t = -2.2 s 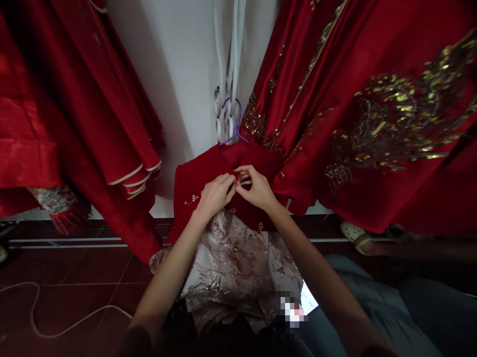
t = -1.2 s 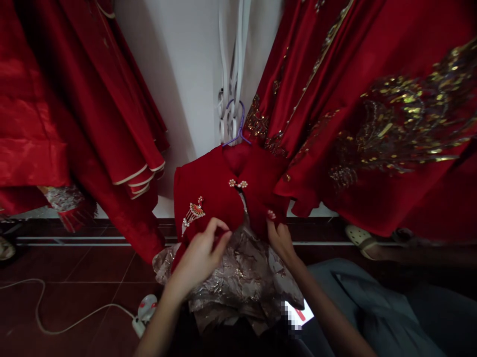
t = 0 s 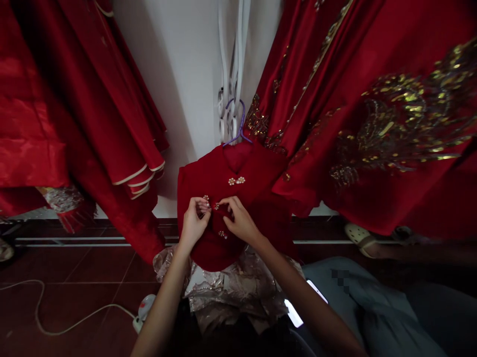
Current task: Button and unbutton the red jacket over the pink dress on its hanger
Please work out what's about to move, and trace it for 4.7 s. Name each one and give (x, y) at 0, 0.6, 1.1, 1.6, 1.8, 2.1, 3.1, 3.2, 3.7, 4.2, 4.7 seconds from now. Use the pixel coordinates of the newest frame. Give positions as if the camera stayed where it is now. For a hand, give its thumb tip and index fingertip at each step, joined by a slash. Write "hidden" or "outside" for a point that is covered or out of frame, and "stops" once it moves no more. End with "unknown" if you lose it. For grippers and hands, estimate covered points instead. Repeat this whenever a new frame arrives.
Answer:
left hand: (210, 210)/(205, 203) (213, 209)/(212, 200) (212, 208)/(211, 201) (211, 208)/(210, 202) (210, 209)/(210, 203) (211, 212)/(206, 205) (224, 238)/(222, 229) (224, 237)/(222, 229) (225, 239)/(225, 232) stops
right hand: (228, 217)/(219, 205) (216, 205)/(216, 203) (217, 206)/(217, 202) (217, 204)/(214, 200) (217, 204)/(213, 201) (220, 208)/(215, 204) (238, 240)/(237, 233) (238, 240)/(238, 233) (238, 235)/(237, 233) (232, 239)/(239, 236) (234, 237)/(240, 234)

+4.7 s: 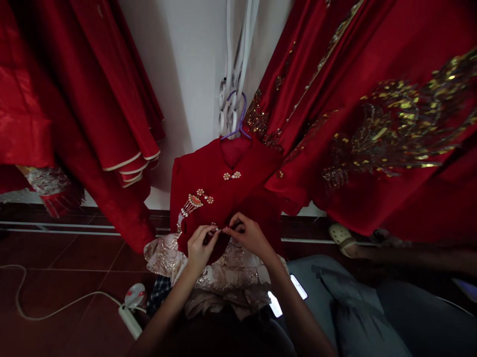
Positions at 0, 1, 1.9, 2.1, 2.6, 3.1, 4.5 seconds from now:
right hand: (225, 230)/(232, 228) (222, 228)/(227, 228) (221, 225)/(223, 224) (222, 227)/(221, 223) (222, 227)/(219, 224) (225, 231)/(225, 222) (224, 229)/(223, 227)

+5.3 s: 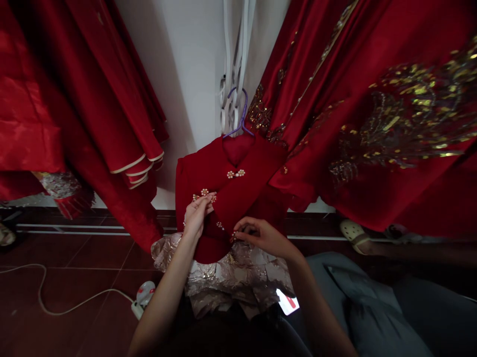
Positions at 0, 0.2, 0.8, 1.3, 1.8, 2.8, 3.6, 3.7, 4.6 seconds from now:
red jacket with flower clasps: (232, 195) (232, 196) (236, 195) (245, 195) (235, 162) (178, 224) stops
pink brocade dress: (233, 278) (233, 278) (233, 278) (233, 278) (233, 278) (237, 243) (235, 244) (235, 246) (242, 246)
purple wire hanger: (240, 126) (240, 126) (240, 126) (240, 126) (240, 126) (240, 126) (240, 126) (240, 126) (237, 139)
left hand: (212, 197)/(214, 195) (217, 193)/(221, 197) (243, 178)/(240, 176) (242, 172)/(242, 172) (192, 165)/(190, 143) (190, 170)/(191, 156) (192, 182)/(194, 180) (207, 182)/(209, 179) (228, 193)/(228, 193)
right hand: (236, 236)/(234, 233) (239, 237)/(237, 234) (254, 242)/(251, 239) (246, 169)/(241, 162) (255, 157)/(271, 155) (283, 155)/(281, 157) (284, 189)/(283, 187) (276, 192)/(275, 190) (308, 170)/(306, 169)

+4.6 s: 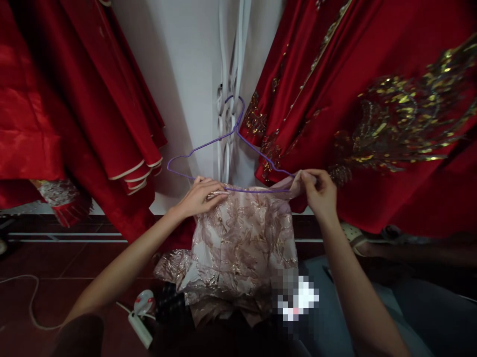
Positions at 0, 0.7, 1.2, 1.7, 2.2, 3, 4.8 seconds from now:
red jacket with flower clasps: (177, 236) (177, 236) (177, 236) (177, 236) (177, 236) (177, 236) (173, 224)
purple wire hanger: (234, 146) (243, 145) (243, 145) (244, 144) (244, 144) (243, 145) (240, 145)
left hand: (227, 198)/(226, 197) (189, 177)/(190, 179) (184, 181)/(186, 182) (182, 183)/(184, 184) (181, 183)/(183, 184) (195, 162)/(197, 164) (180, 189)/(174, 192)
right hand: (303, 174)/(302, 173) (286, 149)/(289, 149) (286, 147)/(289, 148) (287, 147)/(289, 148) (287, 147)/(289, 148) (286, 149)/(288, 150) (279, 155)/(282, 157)

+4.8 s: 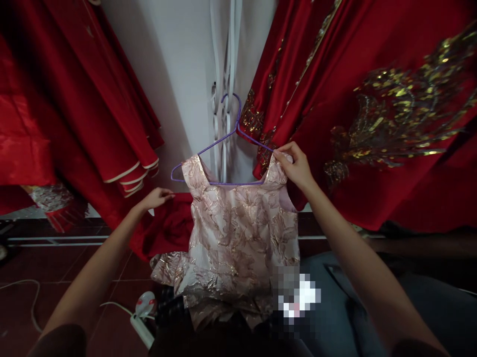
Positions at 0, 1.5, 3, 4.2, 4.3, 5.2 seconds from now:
red jacket with flower clasps: (168, 226) (198, 177) (229, 170) (224, 177) stops
pink brocade dress: (240, 246) (230, 265) stops
purple wire hanger: (236, 144) (231, 131) stops
left hand: (177, 190)/(171, 193) (212, 159)/(205, 165) (207, 163)/(205, 166) (227, 188)/(227, 181) (225, 191)/(226, 182) (224, 195)/(227, 193)
right hand: (275, 153)/(279, 154) (232, 161)/(239, 154) (276, 160)/(284, 161) (232, 190)/(233, 184) (231, 193)/(232, 186) (232, 191)/(229, 187)

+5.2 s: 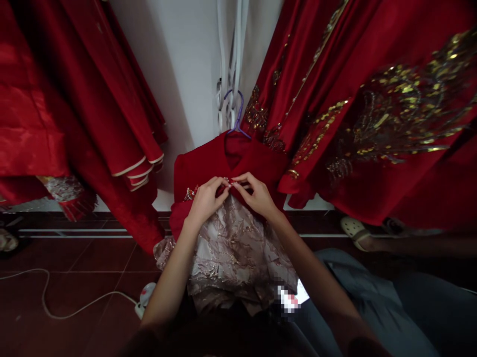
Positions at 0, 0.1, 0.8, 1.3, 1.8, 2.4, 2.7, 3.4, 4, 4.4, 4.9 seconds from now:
red jacket with flower clasps: (230, 172) (230, 171) (228, 172) (229, 178) (226, 185) (229, 194) (232, 199) (231, 199) (231, 196) stops
left hand: (228, 189)/(231, 188) (230, 190)/(231, 187) (231, 194)/(232, 186) (169, 226)/(170, 222) (214, 262)/(216, 229) (237, 294)/(240, 246) (228, 235)/(229, 224) (221, 212)/(221, 213) (214, 209)/(213, 206) (205, 196)/(197, 191) (201, 195)/(198, 189)
right hand: (236, 186)/(233, 182) (236, 186)/(233, 182) (236, 190)/(241, 177) (284, 220)/(282, 222) (280, 219)/(281, 217) (245, 201)/(244, 198) (248, 229)/(246, 225) (231, 220)/(236, 213) (222, 212)/(228, 208) (208, 194)/(212, 192) (205, 191)/(207, 191)

